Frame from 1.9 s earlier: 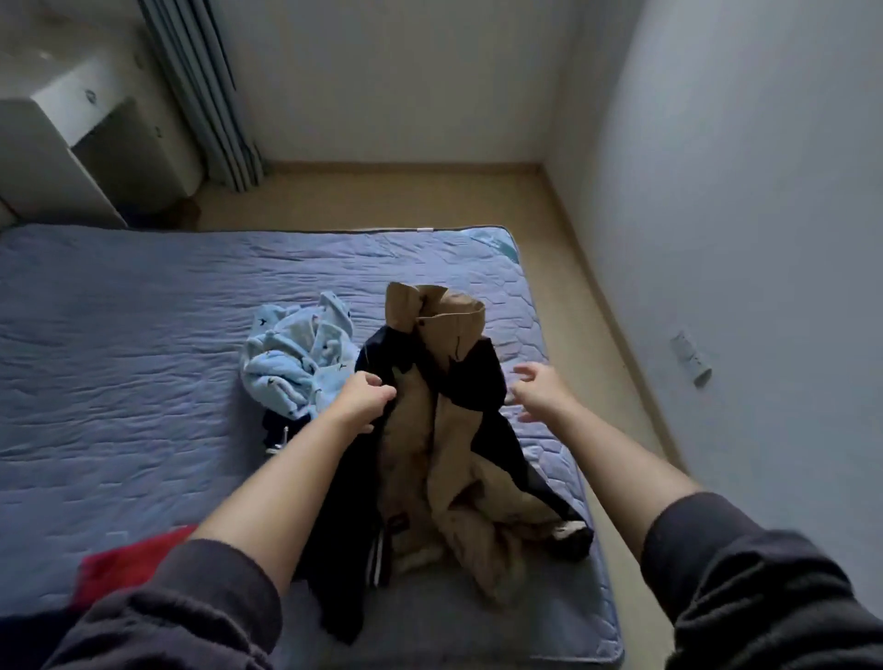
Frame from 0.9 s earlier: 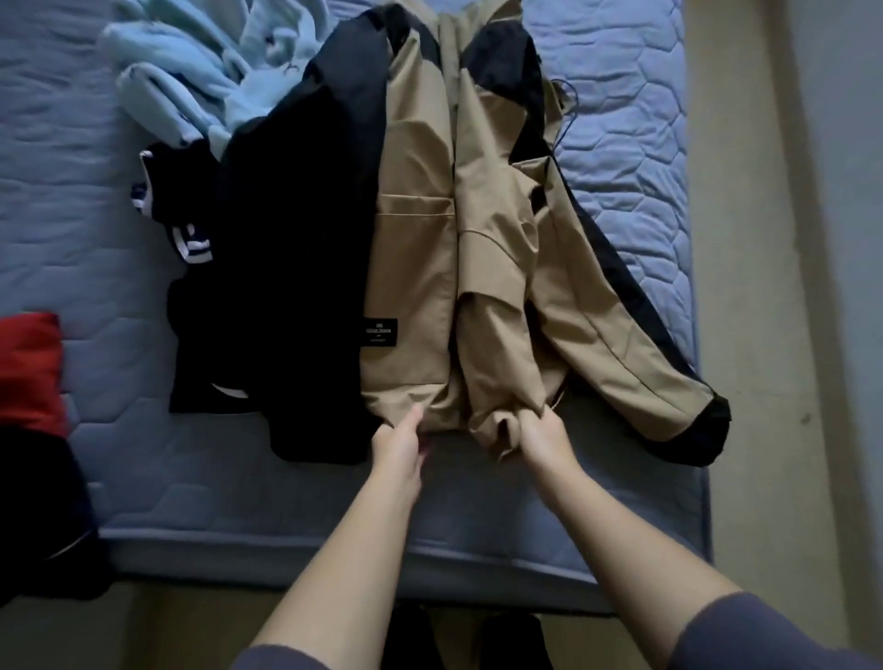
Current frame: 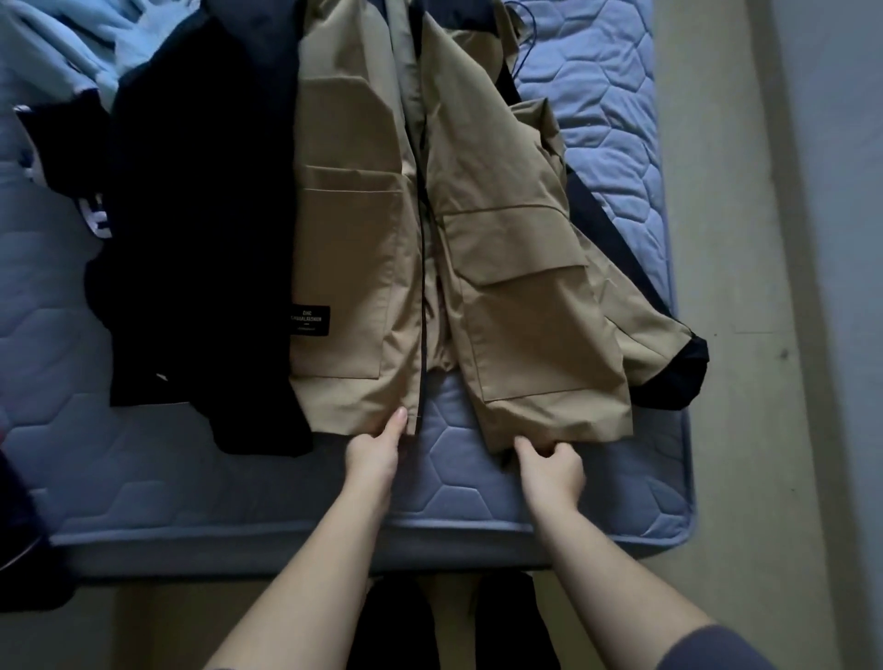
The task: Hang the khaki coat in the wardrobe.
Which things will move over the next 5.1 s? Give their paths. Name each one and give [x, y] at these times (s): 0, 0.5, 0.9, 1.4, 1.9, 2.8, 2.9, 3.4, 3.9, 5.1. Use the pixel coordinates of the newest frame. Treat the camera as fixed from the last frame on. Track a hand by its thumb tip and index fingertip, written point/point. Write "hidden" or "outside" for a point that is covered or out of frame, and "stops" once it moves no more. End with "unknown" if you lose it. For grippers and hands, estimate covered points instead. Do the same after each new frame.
khaki and black coat: [421, 207] [418, 207] [418, 211] [413, 210] [410, 211] [418, 220] [420, 217] [418, 229] [416, 238] [416, 230]
left hand: [403, 408]/[402, 427] [388, 416]/[397, 423] [405, 424]/[410, 437] [395, 429]/[397, 434] [370, 423]/[362, 418] [417, 434]/[414, 437] [424, 439]/[423, 441] [428, 436]/[427, 445] [427, 432]/[428, 440] [420, 448]/[426, 459]
right hand: [517, 433]/[528, 452] [468, 442]/[484, 465] [459, 444]/[451, 448] [469, 449]/[468, 451] [434, 448]/[461, 414] [473, 449]/[475, 446] [459, 456]/[466, 448] [446, 459]/[447, 426] [446, 457]/[450, 424] [465, 447]/[513, 396]

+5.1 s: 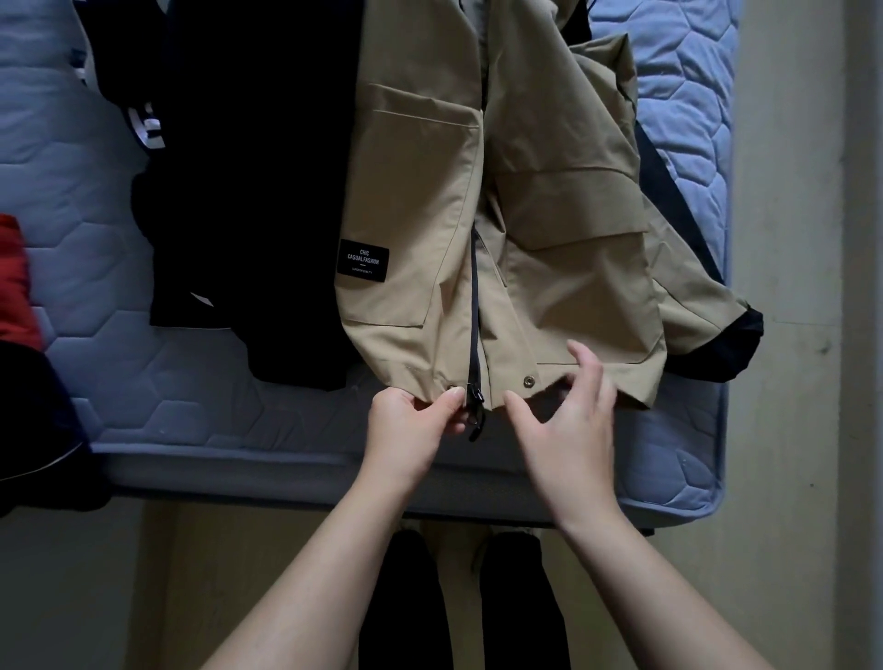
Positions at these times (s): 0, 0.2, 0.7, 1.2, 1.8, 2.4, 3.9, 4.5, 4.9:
khaki and black coat: [480, 159] [481, 158] [475, 158] [469, 157] [471, 137] [474, 165] [479, 150] [480, 168] [478, 155]
left hand: [458, 390]/[464, 402] [464, 386]/[465, 408] [453, 381]/[422, 414] [445, 390]/[404, 420] [479, 306]/[429, 306] [452, 384]/[434, 390] [457, 214]/[438, 216] [497, 251]/[486, 261] [479, 238]/[485, 249]
right hand: [506, 393]/[560, 347] [474, 398]/[489, 393] [495, 369]/[496, 372] [515, 305]/[505, 311] [504, 264]/[506, 272] [520, 188]/[504, 180] [540, 193]/[531, 191] [571, 210]/[586, 186] [490, 240]/[503, 231]

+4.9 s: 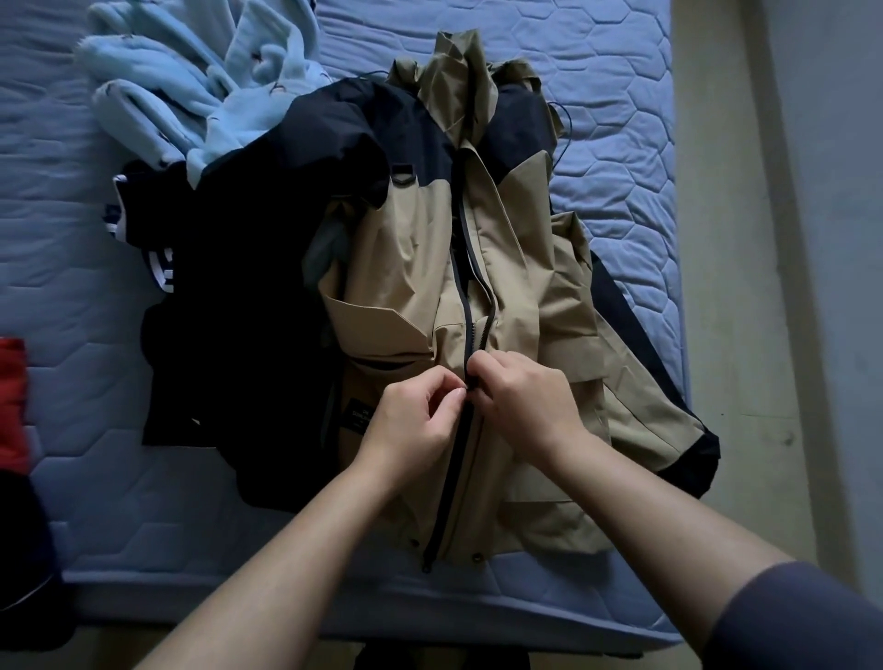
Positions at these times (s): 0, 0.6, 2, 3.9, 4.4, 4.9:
left hand: [462, 388]/[467, 397] [488, 399]/[465, 413] [457, 409]/[438, 418] unknown
right hand: [472, 385]/[483, 377] [498, 354]/[491, 359] [548, 155]/[532, 167] unknown

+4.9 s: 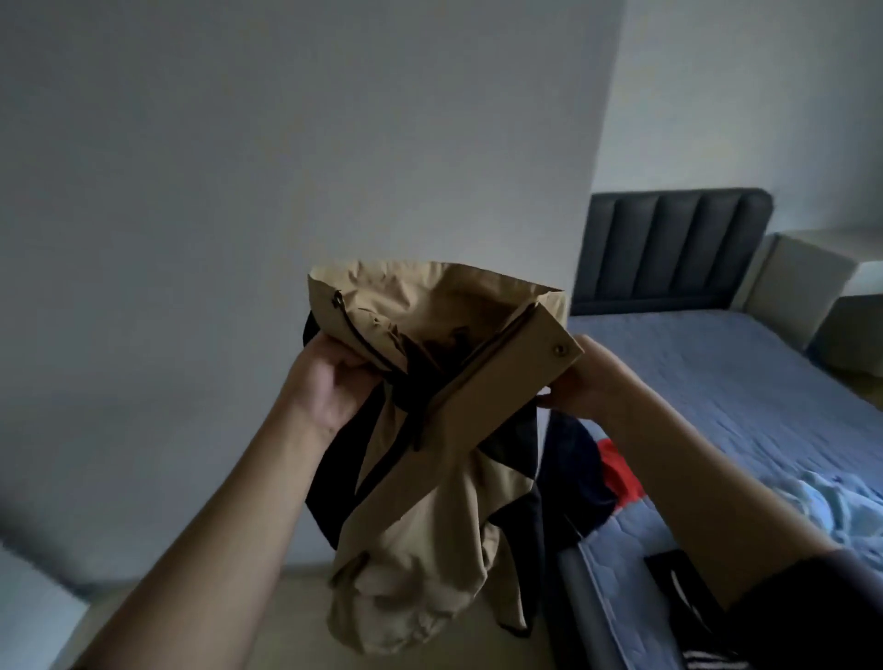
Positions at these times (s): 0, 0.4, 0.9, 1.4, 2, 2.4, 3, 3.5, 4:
khaki and black coat: [428, 463] [138, 589] outside hidden hidden hidden hidden hidden hidden
left hand: [366, 361]/[383, 326] outside unknown
right hand: [537, 357]/[535, 352] [260, 409]/[255, 393] outside unknown

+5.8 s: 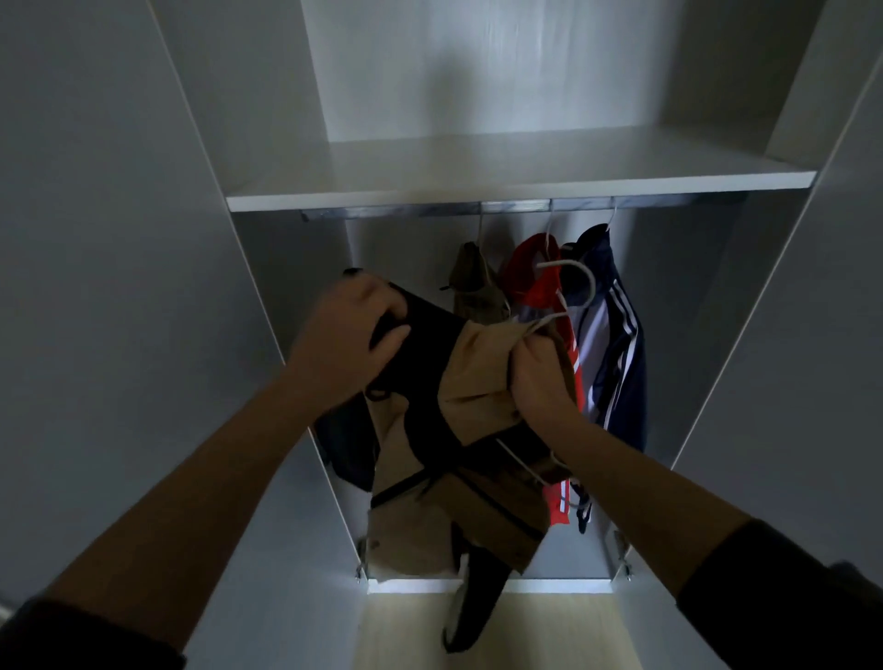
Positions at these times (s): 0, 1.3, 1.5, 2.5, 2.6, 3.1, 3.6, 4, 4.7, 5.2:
khaki and black coat: [441, 442] [450, 461] [466, 450] [484, 420] [482, 417] [478, 398] [481, 402] [484, 432] [450, 372] [431, 335]
white wire hanger: [521, 366] [469, 349] [497, 324] [484, 264] [483, 260] [473, 251] [486, 272] [480, 300] [437, 276] [439, 244]
left hand: [411, 335]/[400, 329] [398, 335]/[389, 340] [415, 326]/[405, 343] [381, 265]/[388, 260] [383, 263]/[387, 252] [494, 358]/[487, 372] [483, 325]/[484, 335] [475, 359]/[473, 369] [410, 329]/[414, 331] [391, 290]/[396, 302]
right hand: [511, 334]/[497, 350] [599, 329]/[587, 345] [548, 341]/[553, 359] [533, 278]/[534, 296] [529, 279]/[532, 298] [514, 270]/[513, 285] [526, 300]/[529, 316] [518, 319]/[521, 335] [459, 292]/[464, 307] [450, 263]/[456, 278]

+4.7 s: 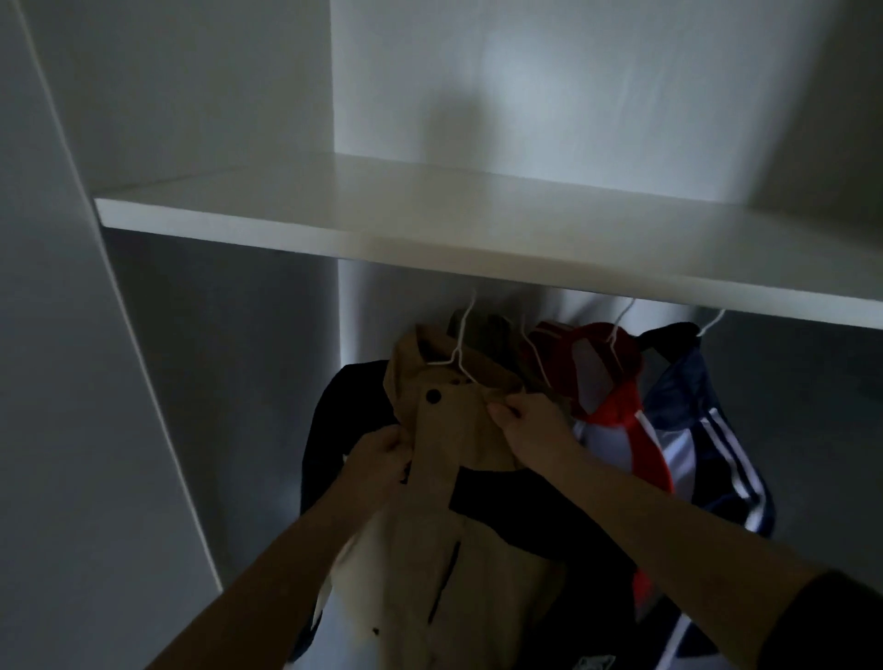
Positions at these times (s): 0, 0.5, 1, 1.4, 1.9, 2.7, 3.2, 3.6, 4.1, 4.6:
khaki and black coat: [462, 539] [434, 451] [434, 456] [419, 449] [418, 448] [415, 445] [422, 446] [429, 450] [438, 444] [434, 453]
white wire hanger: [457, 365] [462, 314] [449, 327] [442, 322] stops
left hand: [406, 448]/[413, 460] [386, 375]/[390, 395] [385, 383]/[386, 400] [391, 384]/[380, 408] [385, 382]/[391, 390] [360, 410]/[371, 413] [410, 410]/[397, 424] [413, 418]/[402, 432] [425, 348]/[443, 318] [366, 356]/[372, 359]
right hand: [490, 400]/[492, 422] [477, 346]/[481, 366] [464, 354]/[469, 381] [407, 376]/[392, 357] [393, 384]/[396, 379] [396, 383]/[395, 386] [415, 353]/[420, 355] [442, 352]/[446, 339] [465, 365]/[457, 359] [407, 386]/[409, 387]

